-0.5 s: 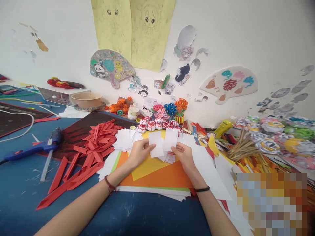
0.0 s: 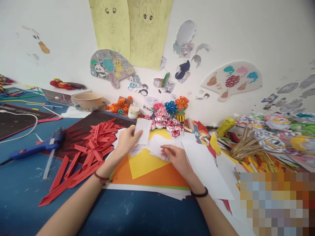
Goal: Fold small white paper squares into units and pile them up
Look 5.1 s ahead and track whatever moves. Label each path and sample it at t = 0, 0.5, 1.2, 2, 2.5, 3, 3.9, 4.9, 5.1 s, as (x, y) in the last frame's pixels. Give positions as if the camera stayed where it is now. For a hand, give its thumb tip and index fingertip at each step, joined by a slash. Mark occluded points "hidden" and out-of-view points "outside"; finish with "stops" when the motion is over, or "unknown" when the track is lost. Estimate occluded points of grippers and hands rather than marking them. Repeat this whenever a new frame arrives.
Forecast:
small white paper piece: (143, 131) (124, 133) stops
creased white paper square: (158, 146) (160, 146) (170, 150) (164, 146) (161, 151) (164, 144) (160, 149) (160, 146) (157, 148)
left hand: (142, 132)/(139, 136) (150, 144)/(152, 138) (152, 154)/(163, 153) (156, 142)/(157, 150) (152, 145)/(151, 144) (162, 157)/(167, 141) (159, 147)/(158, 142) (156, 146)/(156, 145) (154, 146)/(152, 145)
right hand: (166, 149)/(162, 147) (164, 153)/(161, 151) (179, 139)/(172, 137) (171, 144)/(169, 140) (161, 153)/(164, 163) (161, 150)/(160, 157) (165, 155)/(161, 150) (169, 148)/(165, 144) (166, 150)/(164, 148)

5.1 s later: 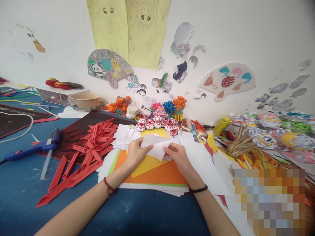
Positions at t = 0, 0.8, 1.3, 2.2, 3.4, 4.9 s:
creased white paper square: (156, 147) (160, 146) (167, 144) (161, 152) (155, 159) (155, 161)
left hand: (153, 145)/(150, 144) (151, 149)/(161, 138) (160, 156)/(167, 141) (161, 151)/(161, 152) (158, 150)/(152, 153) (158, 148)/(149, 155)
right hand: (165, 148)/(162, 146) (165, 147)/(160, 150) (169, 143)/(163, 145) (165, 146)/(165, 153) (163, 149)/(162, 156) (163, 148)/(163, 158)

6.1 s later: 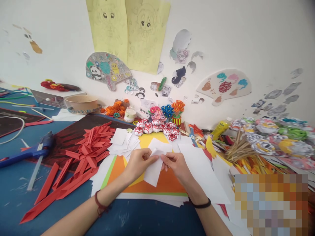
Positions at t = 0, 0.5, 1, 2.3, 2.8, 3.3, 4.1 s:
creased white paper square: (154, 168) (153, 171) (156, 171) (162, 161) (166, 159) (165, 157) (158, 170)
left hand: (157, 155)/(145, 162) (154, 150)/(147, 159) (154, 150)/(146, 160) (159, 159)/(152, 166) (161, 161)/(156, 170) (158, 158)/(153, 169) (157, 159)/(154, 165)
right hand: (162, 155)/(162, 167) (160, 157)/(165, 171) (162, 156)/(167, 169) (169, 150)/(171, 161) (173, 148)/(176, 160) (173, 149)/(172, 155) (162, 156)/(170, 163)

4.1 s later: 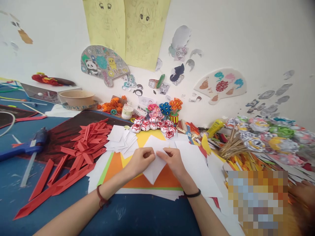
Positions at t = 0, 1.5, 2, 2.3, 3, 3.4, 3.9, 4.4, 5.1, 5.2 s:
creased white paper square: (155, 167) (155, 157) (151, 148) (157, 153) (162, 152) (159, 156) (160, 155) (160, 149) stops
left hand: (154, 156)/(151, 161) (150, 146)/(147, 152) (143, 138)/(143, 141) (153, 152)/(152, 154) (149, 157)/(148, 163) (155, 153)/(155, 155) (156, 154)/(155, 158) (159, 161)/(158, 146) (158, 163)/(160, 147) (159, 164)/(160, 147)
right hand: (159, 152)/(167, 159) (159, 156)/(159, 162) (163, 147)/(160, 150) (164, 148)/(164, 152) (172, 143)/(175, 152) (165, 147)/(164, 153) (163, 154)/(156, 147) (163, 151)/(160, 142) stops

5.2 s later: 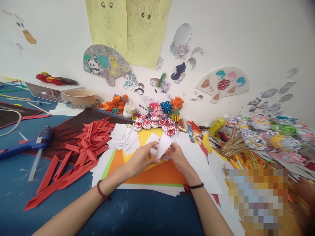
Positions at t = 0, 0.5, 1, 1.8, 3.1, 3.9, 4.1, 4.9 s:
creased white paper square: (163, 146) (163, 146) (164, 147) (163, 145) (155, 151) (157, 149) (160, 148) (160, 151)
left hand: (160, 160)/(162, 144) (159, 160)/(162, 145) (161, 158)/(162, 144) (160, 155)/(162, 146) (150, 140)/(151, 147) (153, 146)/(156, 137) (158, 153)/(160, 142) (156, 148)/(154, 154)
right hand: (166, 149)/(160, 139) (165, 150)/(160, 141) (163, 152)/(159, 142) (163, 152)/(159, 145) (161, 152)/(157, 144) (161, 152)/(158, 150) (161, 151)/(159, 150) (167, 145)/(168, 151)

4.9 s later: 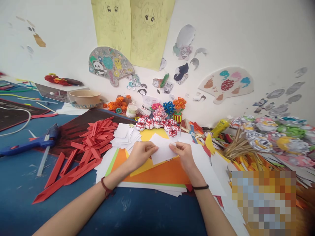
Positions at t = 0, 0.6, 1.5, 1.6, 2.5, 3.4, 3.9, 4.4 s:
creased white paper square: (163, 151) (160, 164) (166, 151) (164, 151) (156, 152) (157, 145) (158, 147) (157, 156)
left hand: (159, 148)/(157, 154) (160, 154)/(158, 160) (155, 145)/(156, 149) (159, 148)/(158, 151) (153, 142)/(150, 147) (158, 143)/(158, 139) (156, 143)/(155, 144) (159, 149)/(159, 148)
right hand: (170, 145)/(170, 151) (164, 150)/(167, 157) (174, 142)/(174, 148) (171, 144)/(169, 148) (162, 156)/(162, 160) (159, 153)/(159, 140) (166, 147)/(161, 149) (163, 153)/(159, 149)

